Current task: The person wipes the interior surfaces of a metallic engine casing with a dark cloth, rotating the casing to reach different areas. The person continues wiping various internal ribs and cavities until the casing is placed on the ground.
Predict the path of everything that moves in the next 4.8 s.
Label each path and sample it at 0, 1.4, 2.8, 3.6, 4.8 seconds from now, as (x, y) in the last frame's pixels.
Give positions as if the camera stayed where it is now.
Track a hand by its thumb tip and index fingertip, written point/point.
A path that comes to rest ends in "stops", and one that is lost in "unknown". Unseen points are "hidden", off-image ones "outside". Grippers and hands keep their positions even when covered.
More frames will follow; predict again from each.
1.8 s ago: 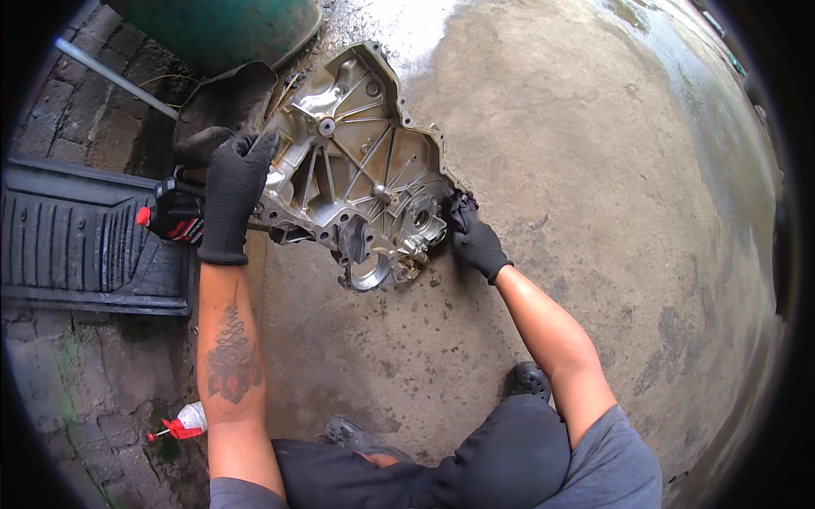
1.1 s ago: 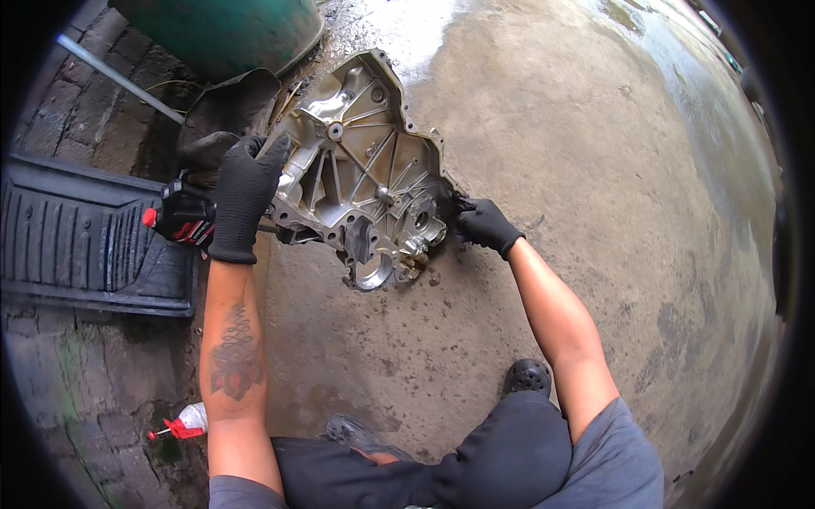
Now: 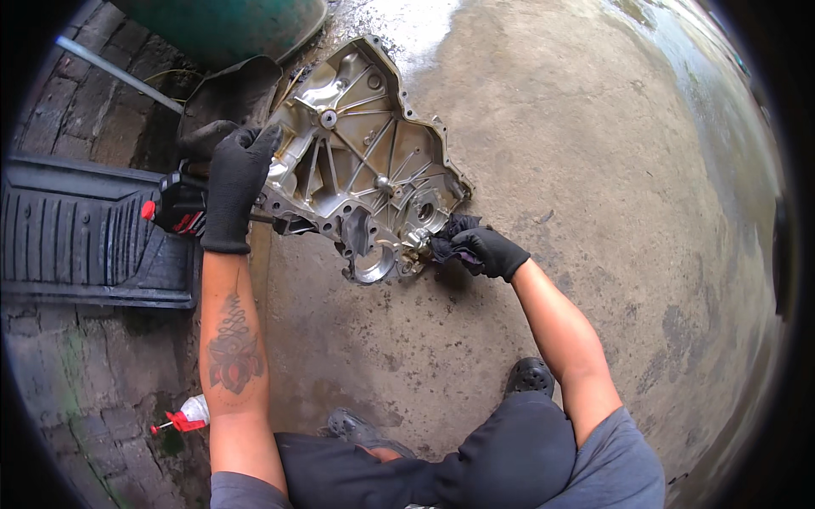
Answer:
dark purple cloth: (452, 242) (416, 231) (416, 196) (393, 215) (384, 158)
right hand: (464, 260)/(460, 257) (436, 257)/(439, 253) (421, 236)/(414, 204) (391, 249)/(381, 219) (396, 195)/(374, 151)

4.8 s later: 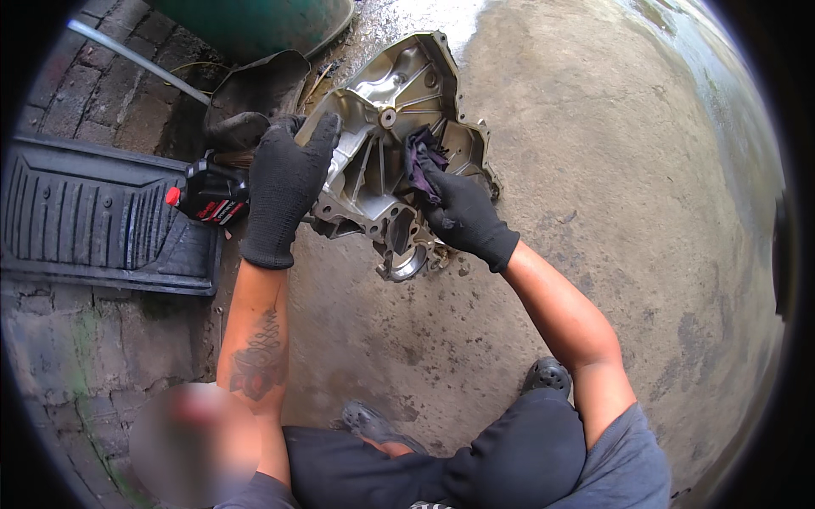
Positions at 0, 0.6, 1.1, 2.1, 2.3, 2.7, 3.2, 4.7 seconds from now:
dark purple cloth: (424, 160) (436, 221) (477, 21) (485, 137) (436, 156) (479, 168) (481, 207) (378, 209)
left hand: (335, 121)/(314, 138) (330, 120)/(318, 132) (324, 121)/(313, 127) (326, 119)/(312, 134) (330, 122)/(311, 129) (311, 123)/(304, 102) (307, 131)/(302, 96) (317, 129)/(317, 101)
right hand: (434, 197)/(415, 153) (447, 255)/(430, 223) (487, 66)/(483, 12) (481, 167)/(478, 127) (444, 190)/(430, 148) (483, 192)/(487, 151) (470, 245)/(470, 223) (406, 234)/(395, 230)

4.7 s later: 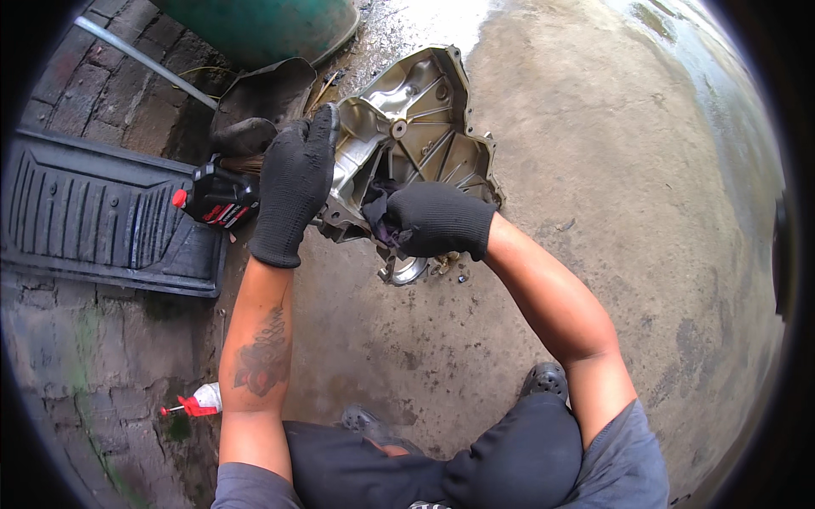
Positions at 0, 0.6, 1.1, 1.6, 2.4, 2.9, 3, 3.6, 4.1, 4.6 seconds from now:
silver metal engine casing: (410, 169) (403, 166) (403, 166) (407, 169) (405, 170) (376, 193) (368, 201) (377, 242) (377, 245) (373, 253)
dark purple cloth: (382, 213) (427, 193) (420, 209) (427, 215) (465, 193) (439, 262) (431, 265) (430, 290) (460, 196) (449, 228)
left hand: (325, 135)/(325, 107) (313, 135)/(315, 104) (306, 133)/(309, 108) (315, 133)/(318, 109) (310, 131)/(316, 108) (267, 175)/(274, 170) (268, 195)/(272, 188) (296, 268)/(309, 268) (298, 271)/(307, 281) (293, 274)/(298, 286)
right hand: (408, 236)/(398, 233) (444, 219)/(434, 181) (436, 233)/(435, 223) (434, 256)/(433, 250) (473, 222)/(465, 190) (452, 286)/(438, 258) (447, 291)/(436, 263) (446, 315)/(435, 292) (460, 200)/(456, 190) (453, 249)/(451, 241)

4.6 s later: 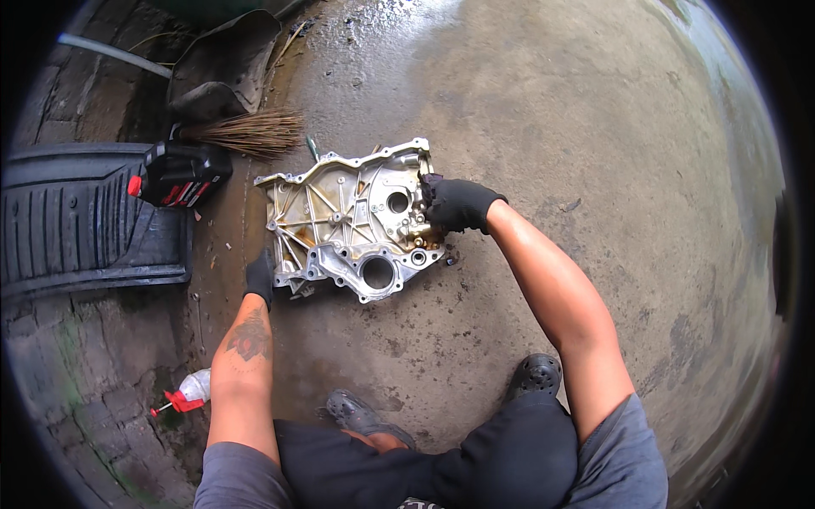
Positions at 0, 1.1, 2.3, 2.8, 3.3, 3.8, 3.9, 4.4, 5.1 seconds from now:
silver metal engine casing: (349, 219) (362, 246) (366, 239) stops
dark purple cloth: (433, 199) (465, 244) (459, 264) (467, 245) (433, 269) (456, 273) (460, 206) (440, 341) (444, 318)
left hand: (263, 248)/(269, 260) (260, 224)/(248, 213) (283, 239)/(272, 238) (278, 250)/(267, 250) (289, 253)/(278, 248) (289, 253)/(280, 250) (288, 252)/(280, 250) (288, 252)/(281, 253) (277, 250)/(270, 258)
right hand: (438, 225)/(435, 213) (460, 279)/(454, 264) (482, 274)/(464, 264) (478, 269)/(469, 252) (453, 294)/(430, 276) (472, 270)/(451, 265) (466, 229)/(451, 211) (450, 347)/(441, 337) (468, 331)/(439, 319)

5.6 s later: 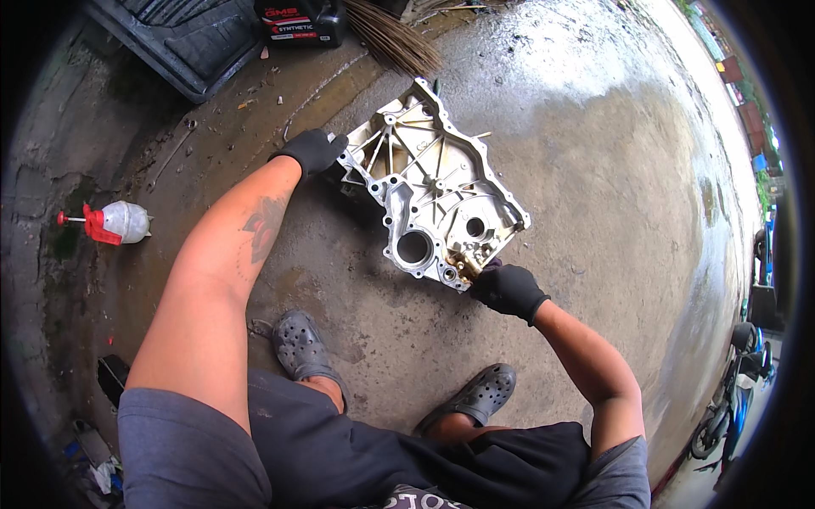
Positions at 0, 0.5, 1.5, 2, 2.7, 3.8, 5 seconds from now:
dark purple cloth: (488, 271) (483, 276) (481, 260) (468, 262) (479, 251) (509, 235) (524, 193)
right hand: (475, 291)/(479, 291) (479, 295)/(476, 294) (474, 295)/(472, 286) (474, 281)/(475, 282) (474, 287)/(473, 280) (507, 256)/(511, 245) (525, 211)/(519, 193)

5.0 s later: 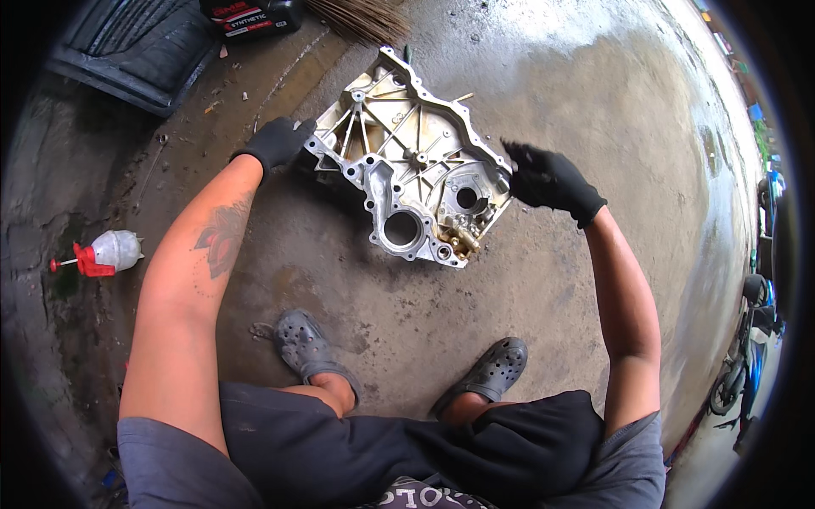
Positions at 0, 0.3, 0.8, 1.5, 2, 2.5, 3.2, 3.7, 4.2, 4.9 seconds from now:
dark purple cloth: (516, 155) (454, 151) (428, 205) (418, 172) (407, 185) (441, 135) (432, 158) (414, 164) (407, 177) hidden
left hand: (313, 121)/(289, 142) (314, 121)/(289, 142) (315, 122)/(293, 136) (316, 123)/(292, 132) (318, 123)/(295, 134) (315, 122)/(294, 140) (318, 124)/(295, 141) (320, 124)/(298, 140) (320, 121)/(296, 137) (294, 141)/(296, 126)
right hand: (518, 175)/(510, 155) (467, 179)/(458, 154) (428, 209)/(425, 206) (413, 204)/(409, 178) (415, 203)/(399, 179) (435, 162)/(422, 139) (435, 169)/(427, 155) (432, 184)/(418, 170) (414, 191)/(412, 187) (405, 185)/(408, 178)

